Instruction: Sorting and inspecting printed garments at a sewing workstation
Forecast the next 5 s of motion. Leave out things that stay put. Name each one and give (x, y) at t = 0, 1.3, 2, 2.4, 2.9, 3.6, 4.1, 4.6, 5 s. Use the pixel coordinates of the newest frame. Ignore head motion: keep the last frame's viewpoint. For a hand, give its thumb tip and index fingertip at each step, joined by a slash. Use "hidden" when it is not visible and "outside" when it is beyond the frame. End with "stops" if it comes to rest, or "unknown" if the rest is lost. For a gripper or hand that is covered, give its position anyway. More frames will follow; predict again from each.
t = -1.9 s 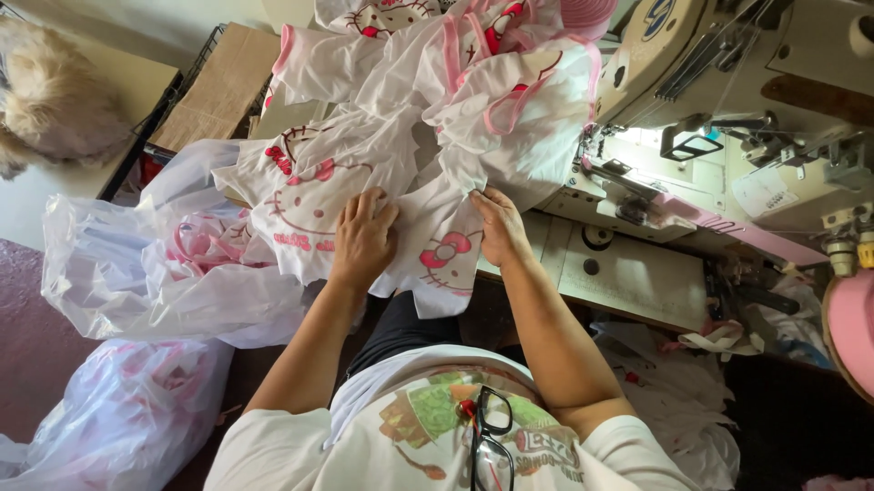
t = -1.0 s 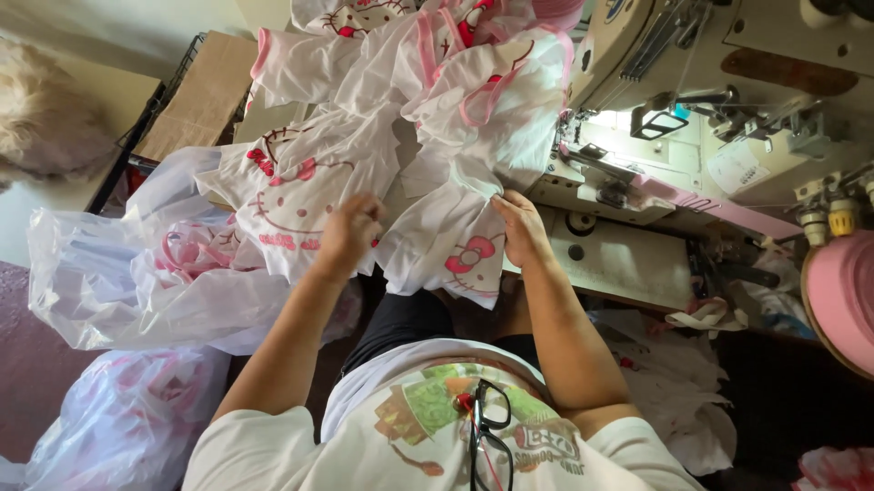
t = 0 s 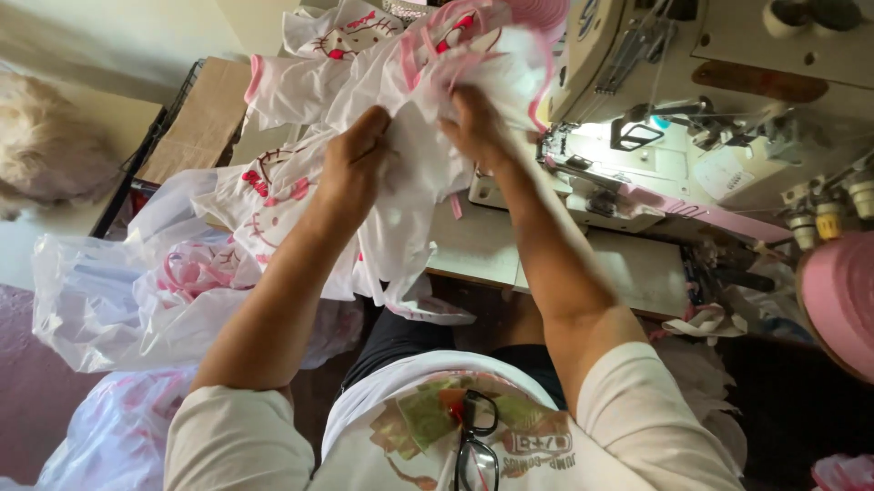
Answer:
white cat-print shirt with pink trim: (407, 205) (491, 242) (510, 207) (508, 213) (518, 241) (553, 252) (550, 238) (541, 240) (535, 233)
white cat-print shirt with pink trim: (485, 75) (462, 86) stops
left hand: (386, 158)/(390, 145) (545, 187)/(551, 157) (492, 157)/(480, 135) (502, 210)/(490, 178) (548, 348)/(561, 338) (514, 269)/(521, 271) (528, 278)/(536, 280) (512, 281)/(522, 284) (490, 289)/(500, 293)
right hand: (439, 123)/(450, 99) (548, 271)/(541, 274) (543, 245)/(537, 251) (547, 204)/(544, 207) (567, 202)/(577, 226) (606, 291)/(611, 296) (574, 281)/(559, 246) (602, 239)/(599, 225) (558, 223)/(559, 242)

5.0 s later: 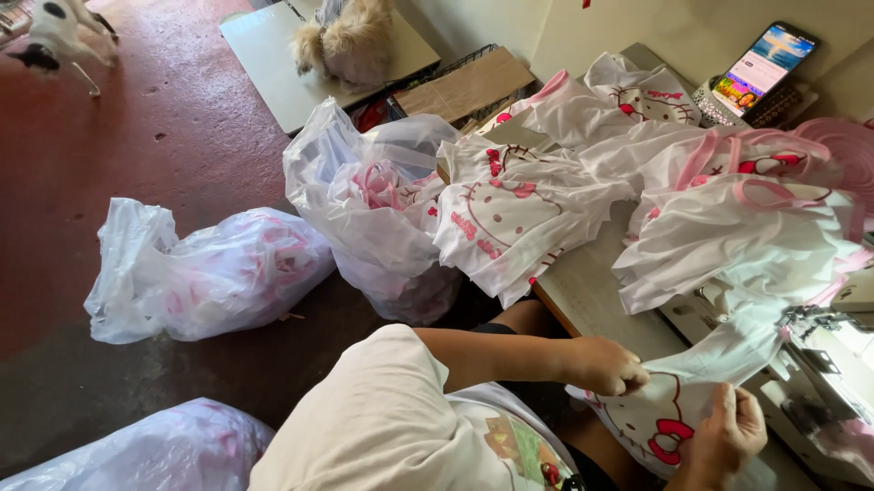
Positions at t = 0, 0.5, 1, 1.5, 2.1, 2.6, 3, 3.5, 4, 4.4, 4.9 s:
white cat-print shirt with pink trim: (696, 375) (673, 367) (671, 303) (714, 270) (749, 244) (720, 190) (639, 320) (627, 327) (630, 254) (659, 297) (662, 292)
left hand: (611, 385)/(618, 396) (618, 362)/(617, 360) (701, 275)/(694, 275) (730, 341)/(743, 319) (735, 247)/(778, 256) (705, 201)/(726, 195) (645, 339)/(671, 325) (571, 352)/(589, 365) (617, 306)/(611, 309) (712, 336)/(708, 322) (740, 343)/(765, 313)
right hand: (725, 384)/(714, 401) (709, 402)/(701, 398) (724, 378)/(710, 378) (716, 376)/(721, 371) (742, 355)/(752, 341) (712, 387)/(721, 366) (627, 361)/(630, 356) (683, 364)/(675, 342) (603, 353)/(614, 354) (689, 405)/(686, 419) (733, 432)/(722, 428)

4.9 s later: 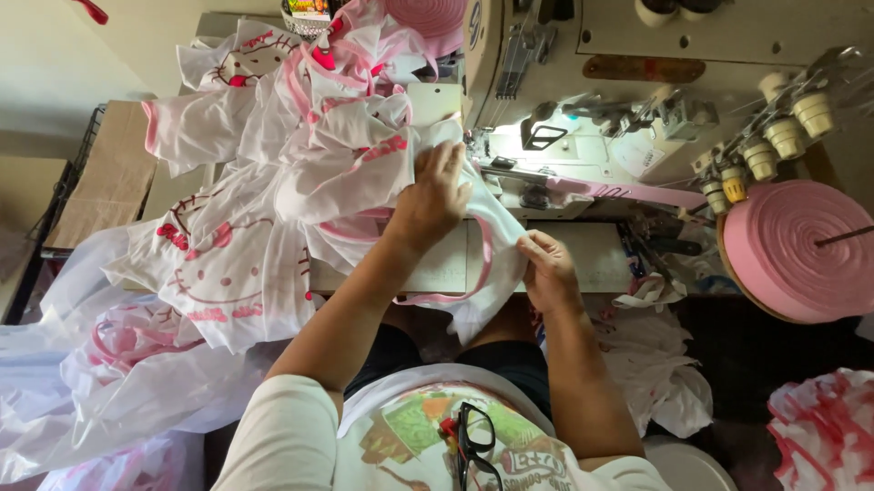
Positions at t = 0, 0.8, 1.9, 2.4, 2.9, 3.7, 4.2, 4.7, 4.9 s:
white cat-print shirt with pink trim: (403, 198) (411, 180) (389, 179) (375, 148) (355, 167) (332, 121) stops
white cat-print shirt with pink trim: (221, 259) (221, 259) (221, 259) (221, 259) (200, 274) (318, 286) (352, 268) (300, 303) (291, 279)
left hand: (465, 189)/(458, 154) (435, 140)/(438, 118) (423, 268)/(427, 251) (416, 160)/(428, 144) (283, 244)/(264, 213) (366, 301)/(362, 293) (351, 258)/(350, 244) (275, 236)/(282, 223) (324, 167)/(326, 164)
right hand: (522, 241)/(515, 244) (474, 250)/(468, 252) (478, 236)/(485, 221) (479, 187)/(469, 180) (365, 261)/(350, 233) (346, 238)/(351, 240) (379, 222)/(379, 232) (389, 257)/(370, 230) (369, 279)/(356, 259)

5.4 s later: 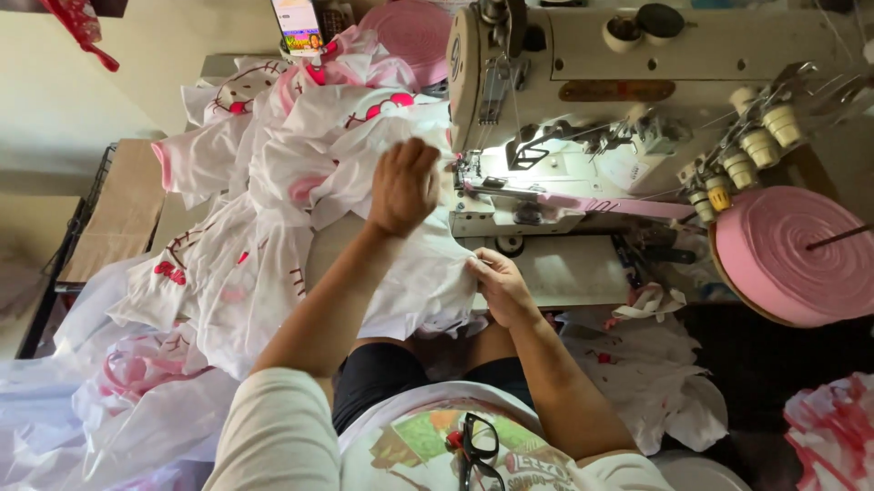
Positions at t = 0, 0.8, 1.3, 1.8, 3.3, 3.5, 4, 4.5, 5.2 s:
white cat-print shirt with pink trim: (417, 266) (445, 264) (427, 229) (426, 201) (409, 183) (404, 164) (400, 136) (385, 148) (457, 288)
left hand: (433, 177)/(433, 167) (458, 197)/(457, 175) (403, 216)/(386, 208) (449, 241)/(436, 192) (416, 156)/(412, 152) (436, 165)/(431, 148) (434, 161)/(440, 144) (395, 171)/(389, 149) (411, 370)/(416, 370)
right hand: (470, 259)/(465, 267) (489, 263)/(483, 266) (478, 271)/(473, 277) (466, 227)/(466, 238) (468, 244)/(461, 254) (463, 244)/(459, 247) (464, 219)/(461, 200) (460, 237)/(459, 211) (550, 249)/(561, 256)

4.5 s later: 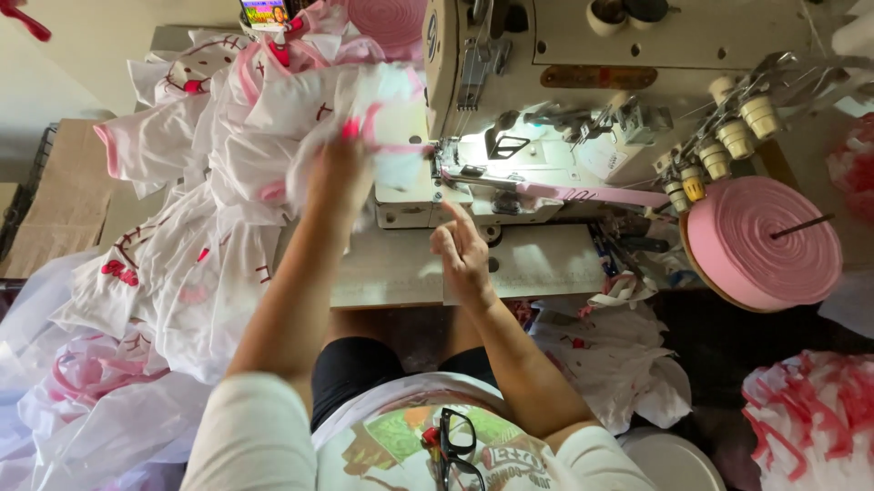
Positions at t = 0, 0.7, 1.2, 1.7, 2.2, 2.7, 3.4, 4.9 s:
white cat-print shirt with pink trim: (362, 136) (444, 281) (314, 230) (380, 224) (384, 250) (405, 236) (388, 198) (386, 178)
left hand: (372, 160)/(366, 136) (392, 365)/(397, 365) (281, 308)/(301, 262) (420, 207)/(436, 184) (435, 216)/(435, 184) (435, 239)/(438, 231) (413, 156)/(404, 118) (382, 250)/(398, 247)
right hand: (442, 230)/(441, 203) (532, 241)/(543, 248) (358, 279)/(360, 271) (429, 242)/(432, 221) (453, 249)/(448, 244) (478, 251)/(476, 252) (444, 251)/(443, 257) (461, 222)/(459, 212)

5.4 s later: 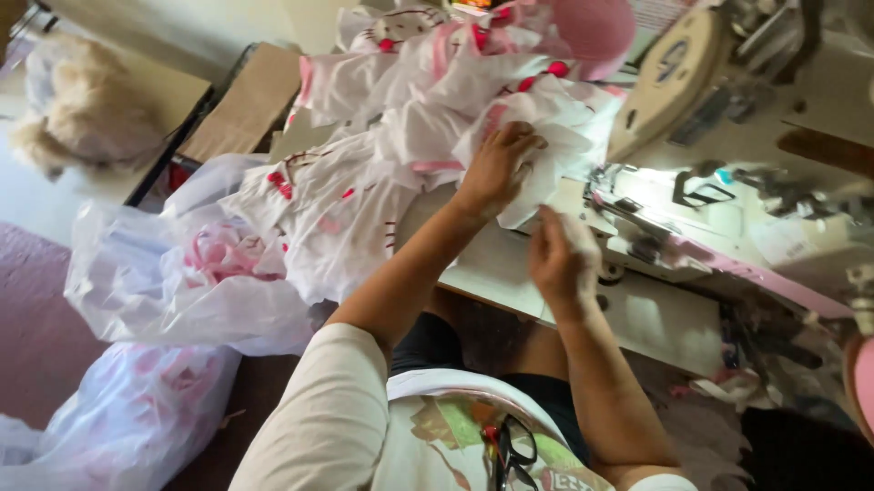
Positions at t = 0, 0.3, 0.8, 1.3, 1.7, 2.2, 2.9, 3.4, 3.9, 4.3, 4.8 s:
white cat-print shirt with pink trim: (533, 143) (526, 139) (536, 121) stops
white cat-print shirt: (335, 211) (332, 209) (339, 204) (429, 251) (466, 260) (454, 257) (424, 244) (442, 238) (526, 249) (524, 246) (538, 250)
left hand: (526, 170)/(539, 143) (378, 203)/(373, 189) (369, 219)/(366, 211) (422, 271)/(429, 254) (392, 247)/(398, 226) (367, 250)/(368, 244) (424, 224)/(431, 202) (468, 169)/(473, 161) (548, 212)/(563, 206) (584, 190)/(587, 174) (564, 226)/(580, 204)
right hand: (537, 225)/(535, 214) (437, 185)/(435, 157) (432, 192)/(435, 193) (497, 256)/(500, 250) (566, 264)/(566, 244) (477, 263)/(479, 246) (496, 299)/(499, 278) (495, 312)/(492, 300) (556, 292)/(550, 290) (546, 293)/(540, 294) (567, 309)/(564, 320)

